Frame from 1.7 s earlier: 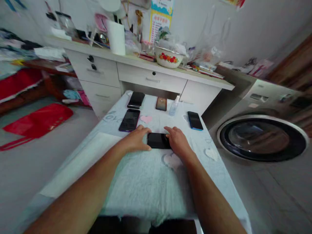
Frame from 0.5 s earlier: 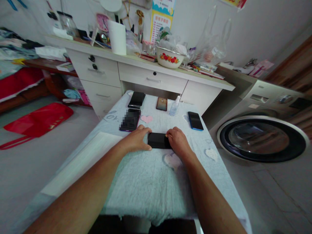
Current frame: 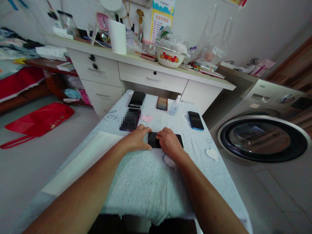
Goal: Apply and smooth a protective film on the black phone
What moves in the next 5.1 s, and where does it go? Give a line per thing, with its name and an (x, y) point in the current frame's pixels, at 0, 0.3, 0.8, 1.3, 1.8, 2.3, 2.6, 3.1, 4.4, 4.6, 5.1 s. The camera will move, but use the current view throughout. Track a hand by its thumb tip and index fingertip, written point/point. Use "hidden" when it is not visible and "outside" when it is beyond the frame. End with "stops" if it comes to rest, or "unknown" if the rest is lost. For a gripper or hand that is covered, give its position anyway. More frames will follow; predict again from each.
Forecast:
right hand: (159, 137)/(157, 138) (156, 138)/(154, 140) (157, 136)/(155, 138) (157, 136)/(155, 138) (155, 136)/(152, 136) (154, 134)/(152, 135) (154, 135)/(151, 137) (154, 135)/(151, 137) (152, 136)/(149, 138) stops

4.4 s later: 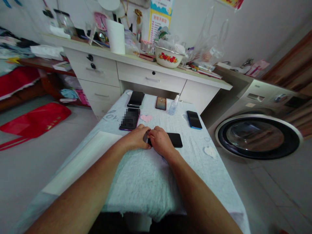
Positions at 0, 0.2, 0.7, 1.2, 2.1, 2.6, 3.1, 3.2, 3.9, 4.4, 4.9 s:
right hand: (151, 135)/(148, 138) (151, 136)/(148, 138) (152, 136)/(148, 139) (151, 136)/(148, 138) (152, 135)/(149, 136) (154, 134)/(151, 136) (151, 138)/(148, 140) (151, 137)/(148, 139) (157, 133)/(155, 134) (153, 135)/(152, 137) (152, 137)/(149, 139)

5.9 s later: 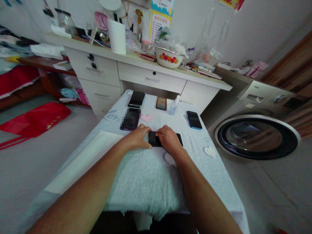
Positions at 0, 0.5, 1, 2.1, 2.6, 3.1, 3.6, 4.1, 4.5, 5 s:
right hand: (159, 134)/(157, 135) (163, 133)/(161, 134) (167, 132)/(164, 133) (152, 133)/(150, 135) (152, 140)/(148, 143) (153, 142)/(149, 144) (155, 141)/(150, 144) (153, 140)/(150, 141) (153, 144)/(149, 146) (163, 143)/(158, 146)

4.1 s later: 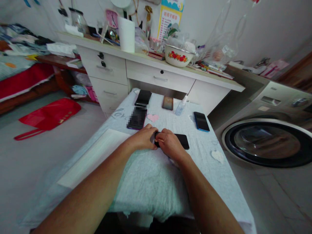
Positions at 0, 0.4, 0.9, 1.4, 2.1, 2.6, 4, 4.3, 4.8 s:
right hand: (159, 140)/(156, 141) (158, 144)/(155, 146) (168, 144)/(164, 147) (169, 144)/(165, 146) (168, 144)/(165, 146) (168, 144)/(165, 146) (167, 144)/(165, 145) (168, 144)/(165, 145) (173, 143)/(171, 144)

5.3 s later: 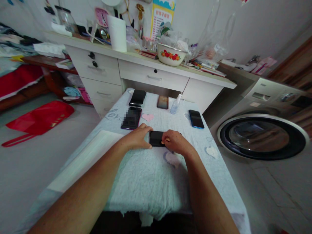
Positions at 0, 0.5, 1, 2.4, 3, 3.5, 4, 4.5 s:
small orange smoothing tool: (163, 142) (164, 143) (167, 142) (168, 144) (182, 143) hidden hidden hidden
right hand: (165, 142)/(163, 143) (167, 142)/(165, 143) (169, 141)/(167, 143) (169, 147)/(166, 149) (181, 147)/(179, 148) (185, 139)/(183, 139) (185, 135)/(183, 135) (186, 135)/(183, 134)

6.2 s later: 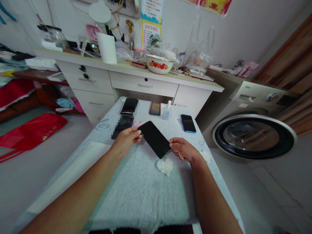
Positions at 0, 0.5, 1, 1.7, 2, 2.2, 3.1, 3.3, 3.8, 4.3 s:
black smartphone with white sticker on back: (155, 139) (157, 134) (156, 137) (155, 143) (155, 144) (155, 145) (156, 147) stops
small orange smoothing tool: (180, 155) hidden hidden (174, 143) (172, 141) (170, 141) hidden hidden hidden hidden
left hand: (142, 133)/(140, 131) (143, 130)/(142, 134) (143, 138)/(142, 139) (145, 150)/(145, 138) (144, 153)/(143, 138) (144, 154)/(144, 139) (143, 157)/(146, 141) stops
right hand: (170, 146)/(170, 146) (174, 138)/(172, 138) (174, 141)/(170, 140) (173, 147)/(171, 143) (174, 145)/(171, 140) (170, 142)/(168, 141) (167, 143)/(164, 144) (162, 144)/(159, 146) (160, 144)/(157, 146) (170, 140)/(168, 141)

